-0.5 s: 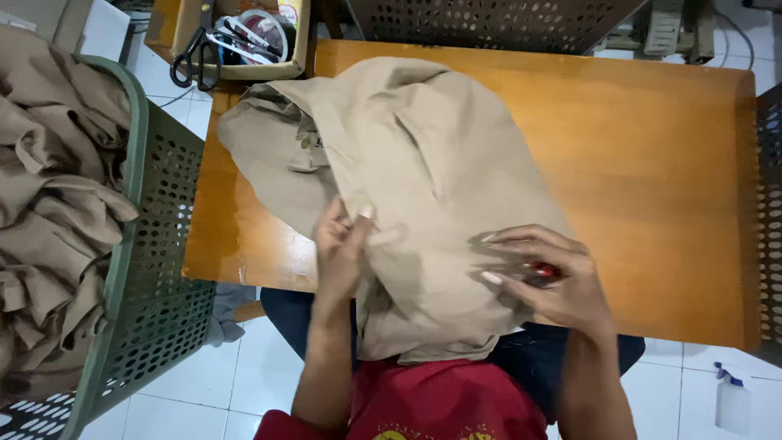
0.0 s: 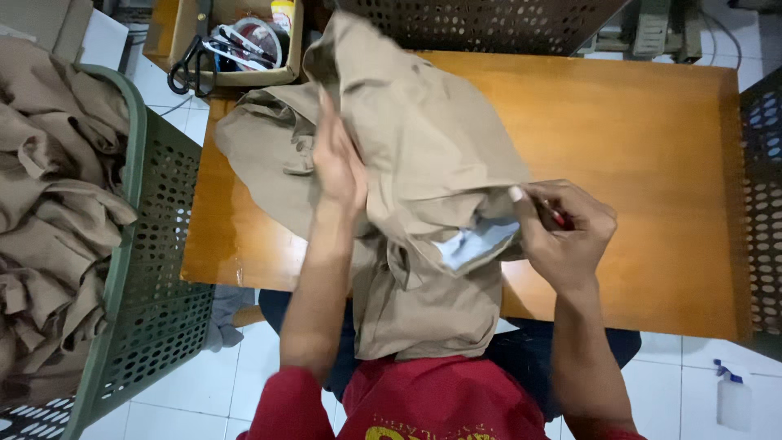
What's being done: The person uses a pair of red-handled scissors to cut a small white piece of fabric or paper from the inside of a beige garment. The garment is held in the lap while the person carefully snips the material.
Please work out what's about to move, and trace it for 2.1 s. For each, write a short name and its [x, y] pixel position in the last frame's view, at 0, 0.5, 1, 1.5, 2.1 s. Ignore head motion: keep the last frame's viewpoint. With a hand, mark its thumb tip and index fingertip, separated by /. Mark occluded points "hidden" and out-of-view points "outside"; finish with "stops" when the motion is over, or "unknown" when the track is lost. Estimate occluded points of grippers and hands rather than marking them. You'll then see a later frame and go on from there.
red-handled thread snips: [557, 218] [537, 212] [541, 225] [506, 240] [501, 222]
left hand: [317, 97]/[329, 66] [456, 293]/[442, 257] [409, 253]/[408, 259] [421, 228]/[414, 198] [429, 251]/[432, 208]
right hand: [519, 187]/[519, 187] [538, 173]/[535, 178] [532, 179]/[535, 193] [453, 237]/[466, 200] [490, 212]/[479, 204]

